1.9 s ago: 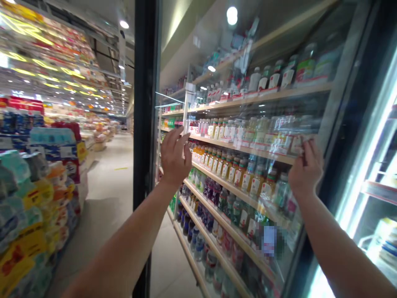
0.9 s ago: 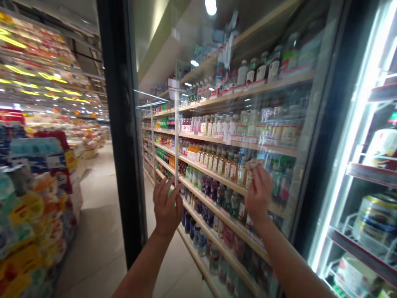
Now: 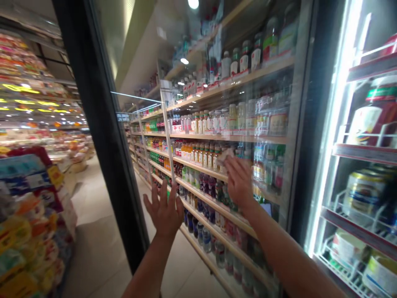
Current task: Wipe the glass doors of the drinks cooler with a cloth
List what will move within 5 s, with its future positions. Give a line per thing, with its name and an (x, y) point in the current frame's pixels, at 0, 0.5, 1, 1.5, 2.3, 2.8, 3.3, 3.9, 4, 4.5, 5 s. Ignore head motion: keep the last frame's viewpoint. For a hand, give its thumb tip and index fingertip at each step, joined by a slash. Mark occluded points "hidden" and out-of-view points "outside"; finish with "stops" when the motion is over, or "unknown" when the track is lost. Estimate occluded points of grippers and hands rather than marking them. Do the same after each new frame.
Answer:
small whitish cloth: (227, 156) (192, 174) (210, 167) (232, 153) (216, 177) (214, 172) (220, 171) (227, 164) (249, 152) (237, 158) (207, 157)
black-framed glass cooler door: (208, 142) (213, 140) (214, 138) (209, 138) (208, 141) (208, 139) (206, 137) (208, 140) (208, 139) (214, 140) (217, 138)
left hand: (179, 196)/(177, 182) (180, 191)/(178, 178) (182, 186)/(180, 174) (182, 182)/(180, 170) (183, 184)/(179, 170) (184, 183)/(180, 169) (185, 179)/(183, 165) (185, 178)/(182, 167) (185, 179)/(182, 168) stops
right hand: (232, 174)/(224, 162) (199, 191)/(189, 180) (217, 181)/(209, 171) (226, 171)/(223, 159) (222, 190)/(216, 179) (219, 185)/(213, 176) (227, 184)/(220, 174) (231, 177)/(224, 165) (247, 169)/(245, 154) (240, 174)/(235, 160) (215, 171)/(204, 161)

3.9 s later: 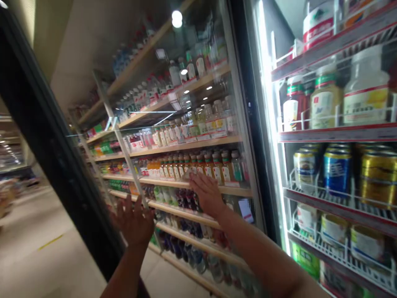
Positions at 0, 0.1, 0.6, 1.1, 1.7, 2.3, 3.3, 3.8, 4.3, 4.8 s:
small whitish cloth: (193, 177) (211, 159) (201, 168) (167, 176) (168, 191) (195, 174) (189, 194) (189, 200) (176, 213) (189, 184)
black-framed glass cooler door: (169, 156) (169, 154) (175, 154) (177, 151) (181, 154) (181, 153) (185, 155) (185, 152) (183, 155) (182, 157)
left hand: (148, 207)/(140, 196) (148, 208)/(140, 197) (147, 211)/(141, 199) (145, 212)/(141, 200) stops
right hand: (200, 190)/(189, 180) (214, 177)/(208, 163) (207, 184)/(199, 171) (180, 189)/(164, 182) (182, 199)/(166, 197) (201, 189)/(191, 179) (200, 205)/(187, 198) (200, 211)/(186, 207) (190, 219)/(175, 217) (200, 191)/(188, 187)

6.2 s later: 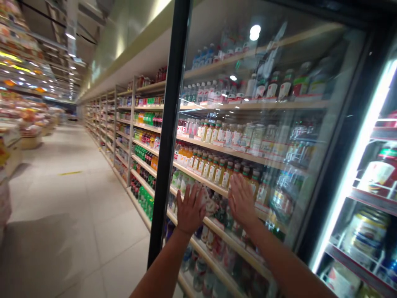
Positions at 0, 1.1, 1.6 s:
small whitish cloth: (201, 197) (203, 156) (193, 139)
black-framed glass cooler door: (251, 161) (244, 160) (242, 159)
left hand: (203, 202)/(204, 188) (207, 176)/(210, 160) (198, 155)/(198, 139)
right hand: (230, 194)/(230, 179) (239, 197)/(242, 184) (239, 197)/(241, 183)

